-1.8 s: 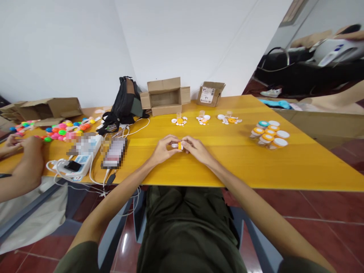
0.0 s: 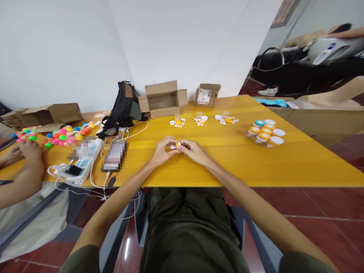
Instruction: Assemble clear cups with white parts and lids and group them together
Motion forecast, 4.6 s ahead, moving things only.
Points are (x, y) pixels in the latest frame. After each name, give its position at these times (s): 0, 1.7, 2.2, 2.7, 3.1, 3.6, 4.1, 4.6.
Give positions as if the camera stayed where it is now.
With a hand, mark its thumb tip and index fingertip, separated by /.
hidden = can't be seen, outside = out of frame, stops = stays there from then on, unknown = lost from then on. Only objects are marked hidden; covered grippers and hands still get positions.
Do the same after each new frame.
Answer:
clear cup with orange and white lid: (175, 146) hidden (291, 145) (289, 143) (287, 141) (283, 141) stops
left hand: (181, 150)/(179, 145) (176, 148)/(176, 143) (176, 148)/(176, 143) (176, 148)/(176, 143) (176, 148)/(176, 143) (175, 148)/(175, 143) (178, 134)/(172, 121) (178, 124)/(177, 118)

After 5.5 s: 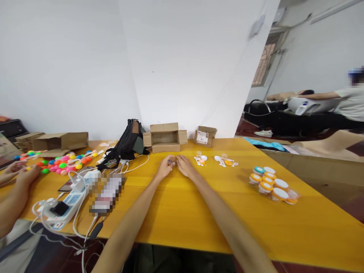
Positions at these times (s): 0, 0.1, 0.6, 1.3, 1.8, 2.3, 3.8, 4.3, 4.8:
empty clear cup: (171, 161) (171, 162) (170, 172) (171, 180) (169, 174) (172, 177) stops
orange lid ring: (180, 160) (180, 160) (180, 160) (180, 160) (180, 160) hidden (161, 184) stops
bunch of small white parts: (179, 169) (179, 170) (176, 176) (180, 188) (181, 188) (179, 188) stops
left hand: (174, 164)/(175, 160) (174, 165)/(175, 161) (176, 175)/(176, 170) (176, 183)/(175, 176) (173, 178)/(173, 169) (175, 187)/(175, 175) (169, 189)/(168, 184) (168, 186)/(171, 183) (167, 183)/(171, 181)
right hand: (177, 162)/(173, 161) (177, 164)/(172, 164) (176, 175)/(171, 175) (181, 182)/(174, 180) (179, 191)/(175, 184) (183, 188)/(180, 190) (182, 185)/(178, 187) (179, 187)/(176, 188) (178, 179)/(172, 177)

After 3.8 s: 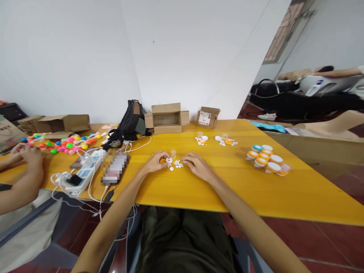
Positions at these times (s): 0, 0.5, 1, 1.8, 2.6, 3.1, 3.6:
empty clear cup: (173, 154) (173, 154) (174, 153) (187, 151) stops
white lid disc: (169, 160) (169, 160) (169, 160) (169, 160) (171, 158) (172, 156) (184, 166)
left hand: (170, 165)/(169, 162) (169, 163)/(172, 161) (168, 161)/(171, 159) (162, 165)/(164, 161) (172, 158)/(174, 161) (174, 156)/(175, 158) (181, 169)/(184, 167)
right hand: (183, 162)/(178, 164) (180, 163)/(177, 165) (178, 157)/(173, 155) (184, 154)/(182, 150) (174, 167)/(171, 167) (179, 172)/(178, 176) (182, 168)/(182, 169)

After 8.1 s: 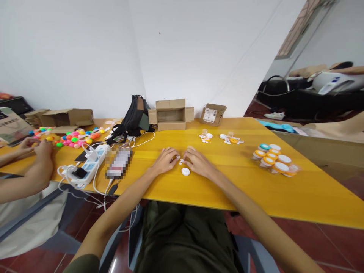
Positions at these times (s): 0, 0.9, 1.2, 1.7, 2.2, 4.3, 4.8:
left hand: (177, 158)/(180, 159) (183, 163)/(182, 164) (183, 162)/(182, 164) (186, 157)/(186, 160) (181, 154)/(181, 160) (173, 165)/(180, 160) (173, 164)/(179, 161)
right hand: (183, 160)/(182, 163) (184, 159)/(182, 164) (188, 158)/(185, 161) (191, 158)/(188, 161) (191, 160)/(187, 163) unknown

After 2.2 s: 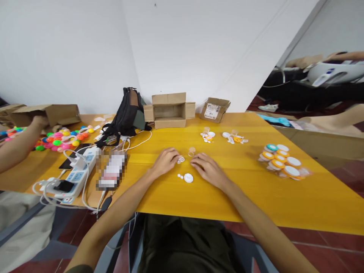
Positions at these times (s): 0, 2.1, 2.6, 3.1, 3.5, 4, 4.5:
bunch of small white parts: (180, 160) (174, 162) (174, 163) (174, 162) stops
left hand: (181, 156)/(181, 161) (172, 168)/(180, 163) (173, 167)/(179, 164) (172, 163)/(179, 161) (172, 155)/(175, 157) (171, 161)/(169, 163) (170, 153)/(168, 155)

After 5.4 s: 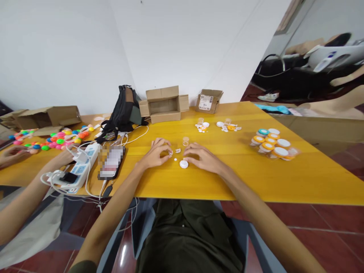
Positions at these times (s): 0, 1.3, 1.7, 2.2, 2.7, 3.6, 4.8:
bunch of small white parts: (171, 152) (171, 152) (171, 152) (171, 152) (171, 153) (180, 157) (180, 159)
left hand: (171, 156)/(171, 156) (166, 154)/(168, 156) (169, 159)/(168, 161) (169, 159)/(170, 161) (169, 160)/(169, 162) (180, 160)/(181, 162) (183, 162)/(181, 163)
right hand: (183, 160)/(180, 159) (182, 170)/(180, 164) (182, 157)/(180, 159) (176, 157)/(175, 162) (182, 156)/(179, 160) (186, 155)/(184, 160) (185, 156)/(182, 159)

